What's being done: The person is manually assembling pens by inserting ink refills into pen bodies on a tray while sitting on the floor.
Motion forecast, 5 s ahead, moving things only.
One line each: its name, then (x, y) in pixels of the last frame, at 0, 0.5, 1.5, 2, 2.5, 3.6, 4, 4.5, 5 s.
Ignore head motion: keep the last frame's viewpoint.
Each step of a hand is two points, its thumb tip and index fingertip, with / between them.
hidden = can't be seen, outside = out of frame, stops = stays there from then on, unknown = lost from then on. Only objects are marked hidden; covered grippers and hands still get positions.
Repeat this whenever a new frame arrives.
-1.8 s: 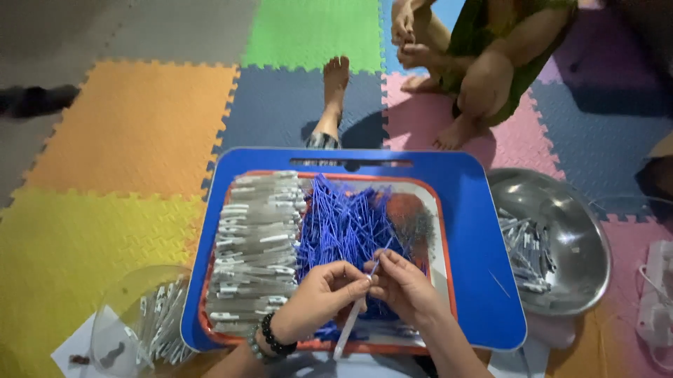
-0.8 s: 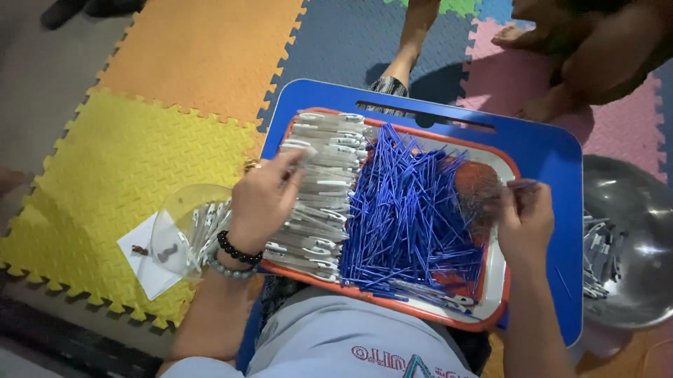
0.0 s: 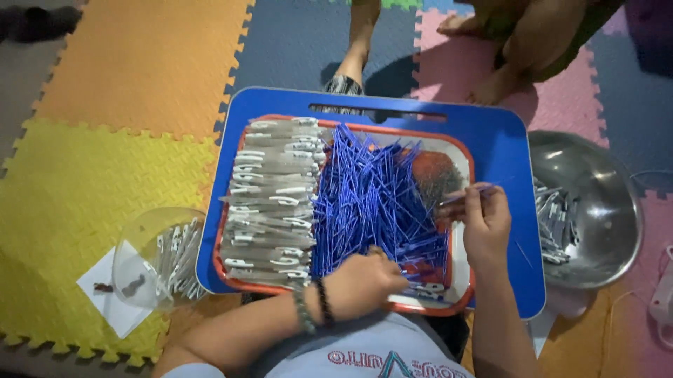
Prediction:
translucent pen with white clip: (412, 289) (412, 283) (353, 230) (353, 233) (354, 233) (355, 232) (357, 234) (334, 227) (350, 253)
thin blue refill: (468, 195) (473, 193) (431, 202) (402, 217) (402, 221) (401, 223) (396, 242) hidden hidden
left hand: (388, 293)/(389, 289) (406, 285)/(404, 281) (354, 226)/(355, 201) (352, 228)/(358, 205) (356, 229)/(357, 204) (358, 226)/(361, 202) (358, 228)/(357, 204) (333, 219)/(335, 199) (351, 253)/(365, 228)
right hand: (471, 191)/(471, 190) (471, 194)/(466, 193) (403, 215)/(403, 208) (373, 221)/(380, 216) (359, 222)/(372, 219) (365, 218)/(379, 217) (357, 222)/(366, 226) (367, 243)/(375, 184) (373, 210)/(371, 215)

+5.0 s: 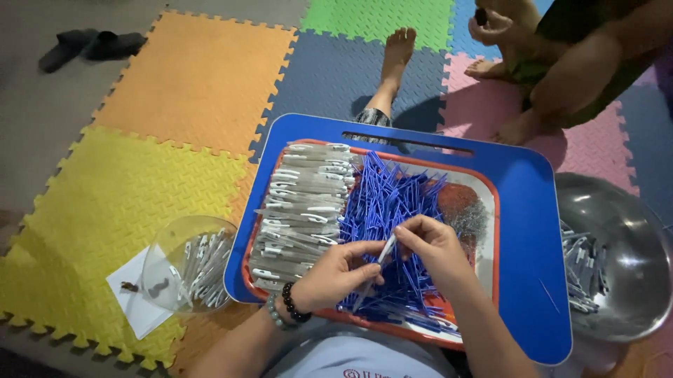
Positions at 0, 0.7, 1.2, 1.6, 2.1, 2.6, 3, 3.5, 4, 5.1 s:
translucent pen with white clip: (374, 271) (367, 272) (356, 267) (348, 269) (347, 269) (302, 185) (303, 179) hidden hidden hidden
translucent pen with white clip: hidden hidden hidden hidden hidden hidden hidden (425, 334) (420, 330) (371, 252)
thin blue refill: hidden hidden (392, 234) (395, 234) (400, 232) (498, 195) (499, 200) (488, 223) (498, 248) (456, 244)
left hand: (375, 272)/(390, 249) (371, 259)/(384, 236) (371, 240)/(375, 242) (365, 242)/(370, 247) (365, 243)/(367, 246) (302, 201)/(319, 189) (304, 205)/(323, 187) (401, 346)/(402, 344) (406, 327)/(405, 325) (371, 255)/(375, 234)
right hand: (400, 231)/(397, 236) (413, 218)/(393, 211) (401, 227)/(389, 231) (412, 222)/(396, 217) (404, 228)/(393, 228) (503, 191)/(489, 190) (495, 192)/(476, 194) (507, 213)/(485, 212) (514, 230)/(491, 234) (439, 252)/(435, 250)

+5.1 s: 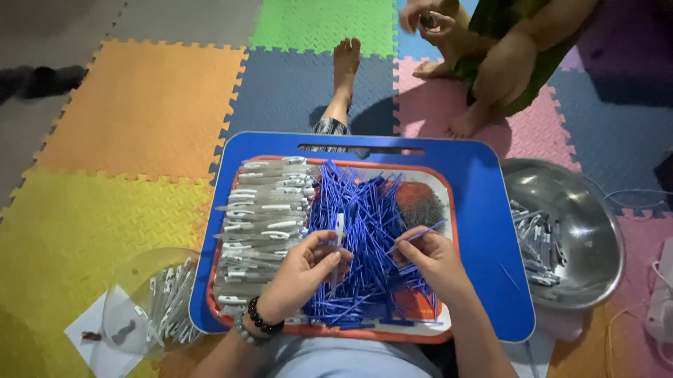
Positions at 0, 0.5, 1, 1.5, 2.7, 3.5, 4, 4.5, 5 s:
translucent pen with white clip: (336, 254) (328, 243) (346, 257) (347, 259) (343, 268) (331, 287) (321, 286) stops
thin blue refill: (417, 235) (382, 229) (401, 231) (391, 240) (350, 218) hidden hidden (360, 241) (368, 242)
left hand: (337, 257)/(340, 236) (324, 248)/(332, 230) (345, 255)/(350, 236) (348, 258)/(350, 237) (344, 266)/(347, 247) (334, 282)/(338, 242) (335, 258)/(338, 252) (335, 263)/(341, 261) (338, 266)/(342, 265)
right hand: (403, 245)/(399, 244) (366, 248)/(363, 246) (375, 242)/(384, 234) (357, 245)/(365, 240) (364, 230)/(356, 223) (380, 225)/(375, 216) (356, 246)/(343, 248) (370, 235)/(352, 229) (380, 231)/(368, 232)

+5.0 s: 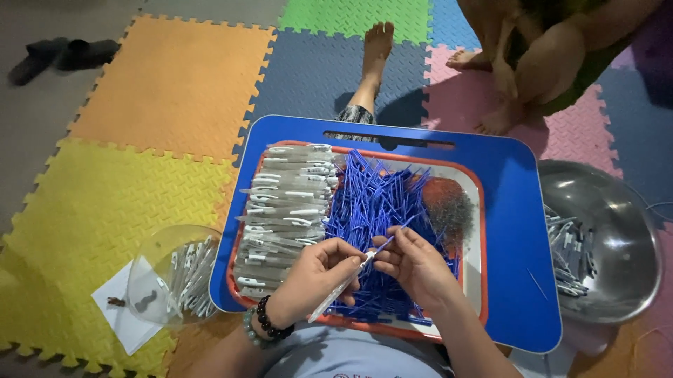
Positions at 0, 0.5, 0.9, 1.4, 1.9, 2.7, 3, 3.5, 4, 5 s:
translucent pen with white clip: (341, 286) (297, 160) (301, 151) hidden hidden hidden hidden hidden hidden hidden
thin blue refill: (389, 240) (467, 216) (480, 199) hidden hidden hidden hidden hidden hidden hidden
left hand: (358, 263)/(362, 263) (290, 175)/(304, 165) (294, 168)/(302, 161) (294, 170)/(303, 157) (400, 282)/(413, 237) (418, 278)/(436, 249) (397, 265)/(408, 239) (398, 277)/(405, 241) (352, 158)/(358, 141) (228, 150)/(231, 121)
right hand: (402, 231)/(389, 231) (473, 212)/(462, 212) (481, 200)/(474, 200) (423, 214)/(427, 191) (570, 245)/(581, 241) (537, 277)/(556, 277) (535, 275)/(551, 279) (557, 279)/(559, 276) (588, 246)/(590, 230) (444, 281)/(452, 268)

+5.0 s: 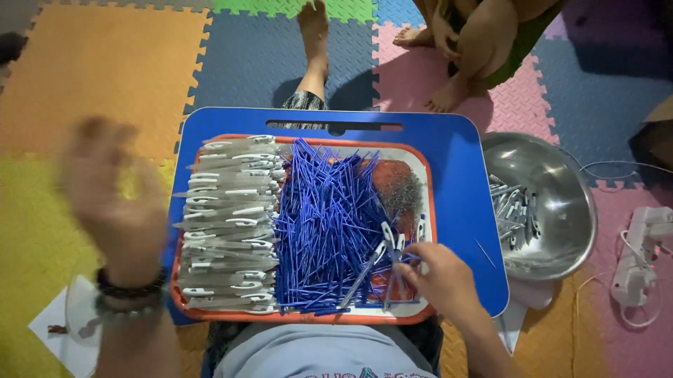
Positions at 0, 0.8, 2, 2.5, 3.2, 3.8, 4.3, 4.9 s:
translucent pen with white clip: (394, 257) (341, 268) (340, 272) (334, 260) (339, 263) (336, 259) (326, 269) (316, 288)
thin blue refill: hidden hidden (387, 241) (386, 237) (374, 251) (362, 275) (373, 246) (385, 214)
left hand: (138, 161)/(132, 129) (344, 267)/(356, 252) (341, 274)/(350, 259) (334, 261)/(333, 234) (339, 267)/(336, 238) (332, 263)/(328, 236) (326, 275)/(324, 240) (313, 299)/(328, 264)
right hand: (399, 269)/(406, 255) (351, 282)/(346, 275) (365, 255)/(364, 244) (351, 250)/(358, 243) (336, 257)/(343, 252) (326, 254)/(327, 256) (344, 242)/(338, 227) (405, 198)/(396, 199)

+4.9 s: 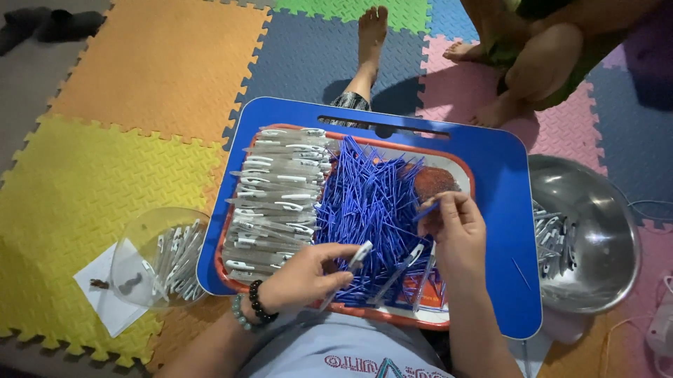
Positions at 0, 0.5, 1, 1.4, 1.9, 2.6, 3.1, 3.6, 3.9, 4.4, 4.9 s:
translucent pen with white clip: (345, 275) (349, 274) (350, 287) (347, 290) (325, 272) (284, 191) (281, 165) hidden hidden hidden hidden
translucent pen with white clip: (425, 276) (425, 276) (425, 276) (425, 276) (425, 276) (425, 276) (425, 276) (435, 271) (410, 258) (362, 241) (370, 252)
thin blue refill: (427, 210) (402, 226) (380, 239) (382, 237) (399, 226) (441, 206) (452, 238) (446, 253) (431, 233) (431, 222) (421, 229)
left hand: (348, 281)/(365, 251) (357, 261)/(371, 248) (361, 267)/(372, 269) (359, 271)/(366, 272) (337, 251)/(345, 248) (307, 206)/(299, 173) (281, 178)/(289, 166) (285, 188)/(293, 169) (363, 237)/(367, 212) (365, 236)/(368, 215) (372, 247)/(379, 227)
right hand: (450, 196)/(440, 197) (385, 231)/(363, 223) (391, 225)/(373, 228) (394, 228)/(381, 226) (417, 217)/(406, 218) (430, 212)/(433, 207) (443, 245)/(449, 237) (435, 273)/(445, 245) (411, 260)/(424, 230) (433, 221)/(407, 231) (400, 232)/(400, 229)

